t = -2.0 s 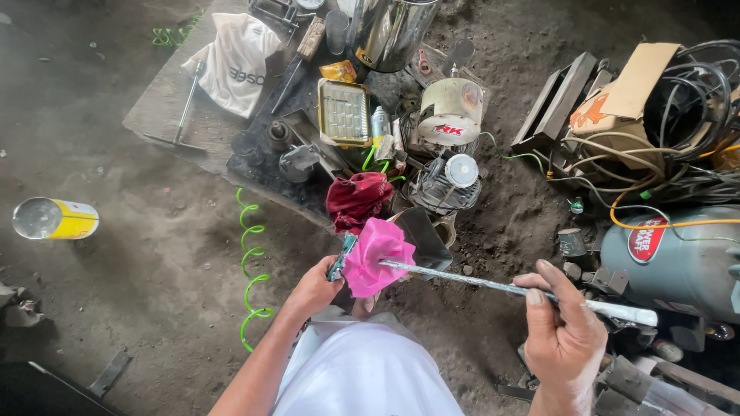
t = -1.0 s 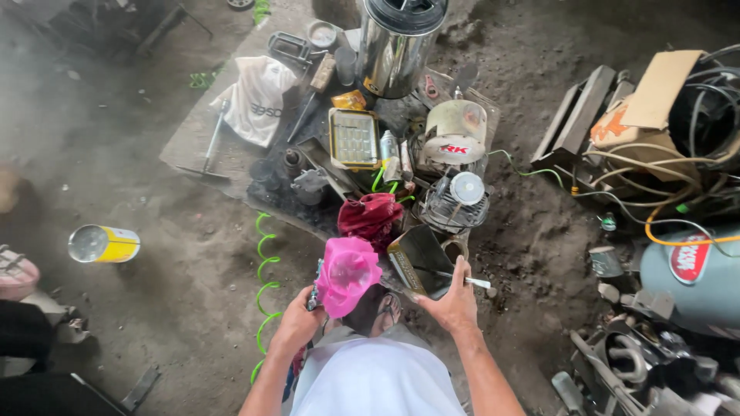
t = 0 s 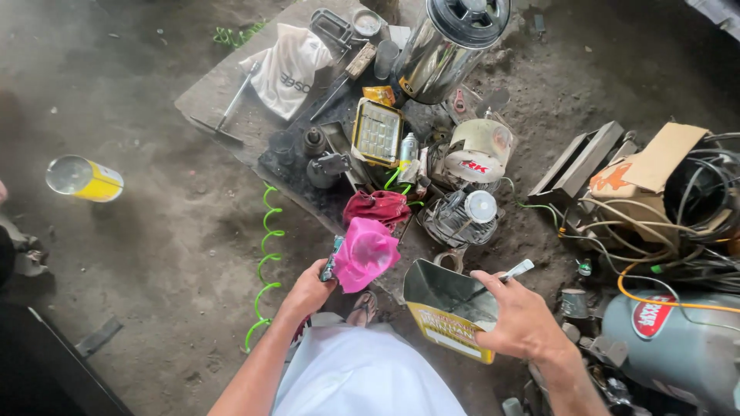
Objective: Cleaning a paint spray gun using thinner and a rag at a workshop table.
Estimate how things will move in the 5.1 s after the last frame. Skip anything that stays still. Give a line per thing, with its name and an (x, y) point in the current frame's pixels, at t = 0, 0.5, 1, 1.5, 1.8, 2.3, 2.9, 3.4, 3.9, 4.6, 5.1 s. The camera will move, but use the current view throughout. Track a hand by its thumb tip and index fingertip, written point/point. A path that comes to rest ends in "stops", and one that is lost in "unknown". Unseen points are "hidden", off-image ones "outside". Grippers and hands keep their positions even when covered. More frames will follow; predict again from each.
teal paint spray gun with metal cup: (333, 261) (349, 262) (352, 264) (354, 265) stops
pink straining cloth: (365, 254) (382, 264) (384, 268) (387, 270) (389, 272) stops
yellow cut-open thinner can: (451, 312) (429, 314) (422, 314) stops
long metal stirring rod: (497, 283) (484, 271) (471, 259) (468, 254) (468, 250) (470, 249) stops
left hand: (335, 280)/(335, 261) (344, 283)/(344, 264) (345, 287)/(346, 267) (347, 288)/(350, 270) (347, 289)/(352, 271) stops
right hand: (478, 332)/(476, 266) (477, 327)/(459, 265) (469, 318)/(450, 265) (468, 317)/(451, 263) (466, 313)/(452, 261) (468, 315)/(455, 261) (469, 317)/(456, 262) (469, 316)/(456, 261) stops

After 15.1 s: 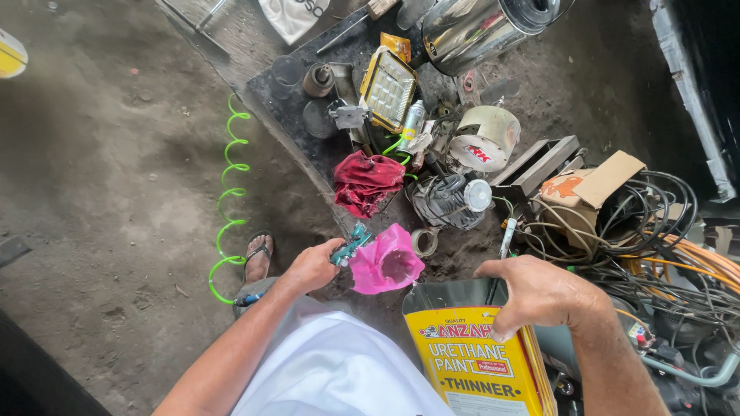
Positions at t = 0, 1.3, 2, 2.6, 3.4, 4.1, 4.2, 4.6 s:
yellow cut-open thinner can: (478, 348) (479, 341) (482, 336) (490, 335) (489, 335) (494, 342) (484, 344) (470, 318)
long metal stirring rod: (503, 258) (490, 239) (487, 233) (489, 230) (490, 229) (507, 236) (518, 244) (536, 295)
right hand: (499, 332)/(480, 281) (505, 308)/(477, 272) (506, 296)/(478, 266) (515, 277)/(484, 257) (517, 276)/(479, 265) (522, 290)/(483, 269) (527, 312)/(484, 274) (488, 352)/(485, 292)

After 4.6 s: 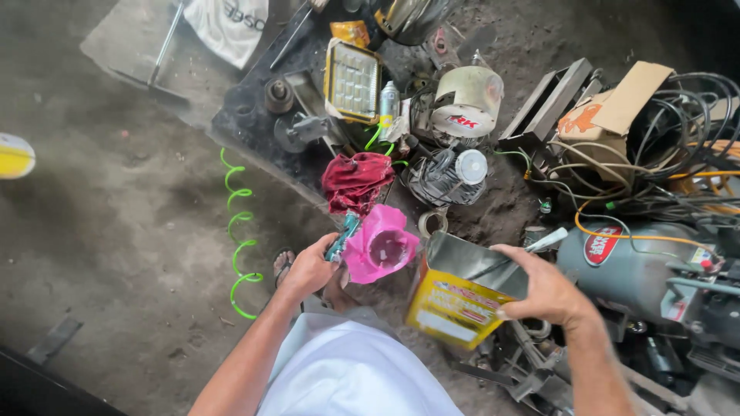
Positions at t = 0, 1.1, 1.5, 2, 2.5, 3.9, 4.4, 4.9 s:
pink straining cloth: (378, 244) (366, 250) (372, 254) (374, 255) (384, 262) (394, 266) (395, 266) (402, 265)
yellow cut-open thinner can: (465, 291) (458, 247) (461, 249) (459, 233) stops
long metal stirring rod: (517, 254) (485, 270) (499, 289) stops
left hand: (338, 263)/(338, 235) (330, 267)/(335, 242) (337, 269)/(342, 244) (338, 270)/(343, 247) (341, 273)/(345, 252) (337, 271)/(342, 249) (336, 271)/(343, 249) (344, 268)/(349, 247)
right hand: (504, 316)/(489, 254) (393, 271)/(451, 239) (404, 283)/(447, 242) (431, 239)/(411, 239) (418, 231)/(406, 234) (425, 253)/(420, 244) (430, 253)/(424, 245) (438, 255)/(432, 247)

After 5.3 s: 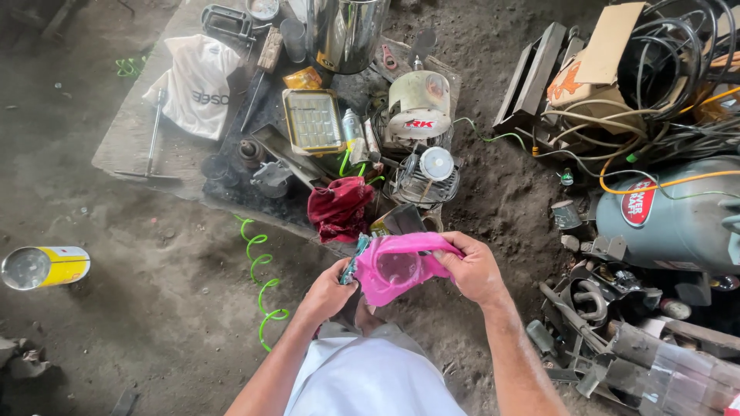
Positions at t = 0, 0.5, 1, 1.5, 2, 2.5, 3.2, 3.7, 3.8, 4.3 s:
right hand: (435, 252)/(430, 243) (437, 269)/(426, 258) (397, 302)/(427, 240) (382, 290)/(424, 240) (389, 285)/(405, 245) (404, 270)/(415, 249) (423, 261)/(430, 241) (429, 256)/(428, 247) (430, 256)/(428, 247) (436, 253)/(434, 244)

